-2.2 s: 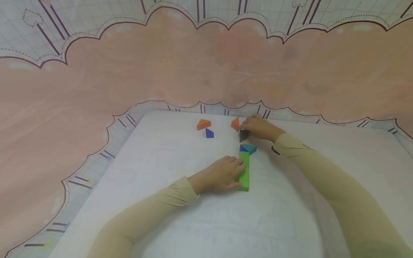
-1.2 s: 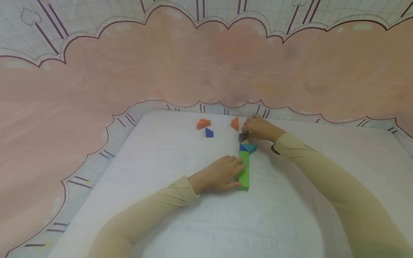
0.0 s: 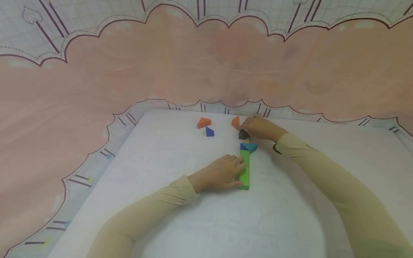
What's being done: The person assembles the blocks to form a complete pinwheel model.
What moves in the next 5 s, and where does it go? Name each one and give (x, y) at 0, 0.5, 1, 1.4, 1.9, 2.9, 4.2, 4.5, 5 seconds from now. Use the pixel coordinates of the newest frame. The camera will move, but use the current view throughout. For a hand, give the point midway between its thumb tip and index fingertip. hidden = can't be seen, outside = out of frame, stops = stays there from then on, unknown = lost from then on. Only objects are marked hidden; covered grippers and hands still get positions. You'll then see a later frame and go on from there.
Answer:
right hand: (239, 131) (238, 135) (243, 137) (245, 135) (245, 139) (241, 142) (243, 141) stops

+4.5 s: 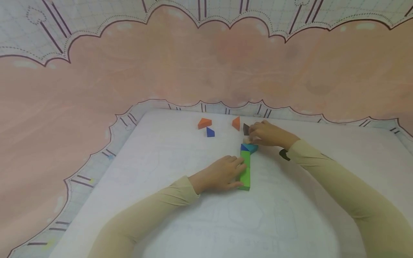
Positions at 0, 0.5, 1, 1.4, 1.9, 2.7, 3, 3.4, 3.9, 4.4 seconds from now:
right hand: (246, 142) (245, 141) (241, 141) (242, 141) (242, 142) (243, 142) (242, 142) (240, 142) (246, 132) (242, 132)

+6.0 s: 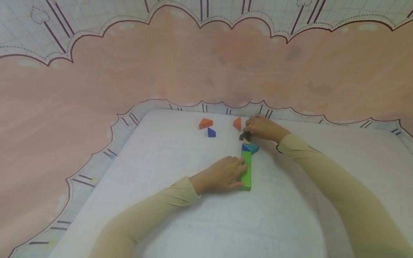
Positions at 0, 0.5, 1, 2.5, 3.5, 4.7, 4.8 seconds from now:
right hand: (243, 134) (243, 134) (239, 133) (238, 136) (246, 142) (249, 142) (249, 142)

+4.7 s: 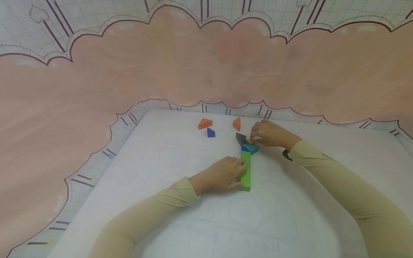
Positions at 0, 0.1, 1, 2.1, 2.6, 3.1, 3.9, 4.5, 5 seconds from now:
right hand: (248, 142) (249, 142) (245, 139) (243, 139) (238, 143) stops

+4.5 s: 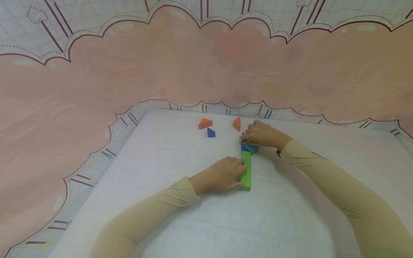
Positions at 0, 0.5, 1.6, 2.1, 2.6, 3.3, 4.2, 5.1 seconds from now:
light blue wooden block: hidden hidden (266, 129) (261, 129) (246, 127) (234, 131) (233, 141) (233, 140)
right hand: (238, 144) (238, 144) (265, 127) (258, 127) (241, 127) (229, 129) (229, 137) (245, 163)

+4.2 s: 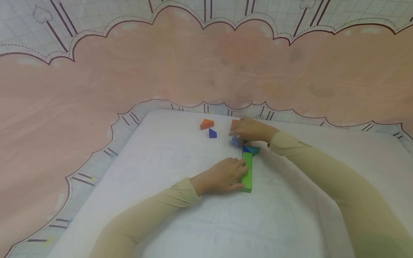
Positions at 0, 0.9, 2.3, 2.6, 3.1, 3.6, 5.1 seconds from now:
left hand: (242, 179) (242, 178) (229, 136) (234, 137) (233, 140) stops
right hand: (231, 138) (247, 164) (243, 173) stops

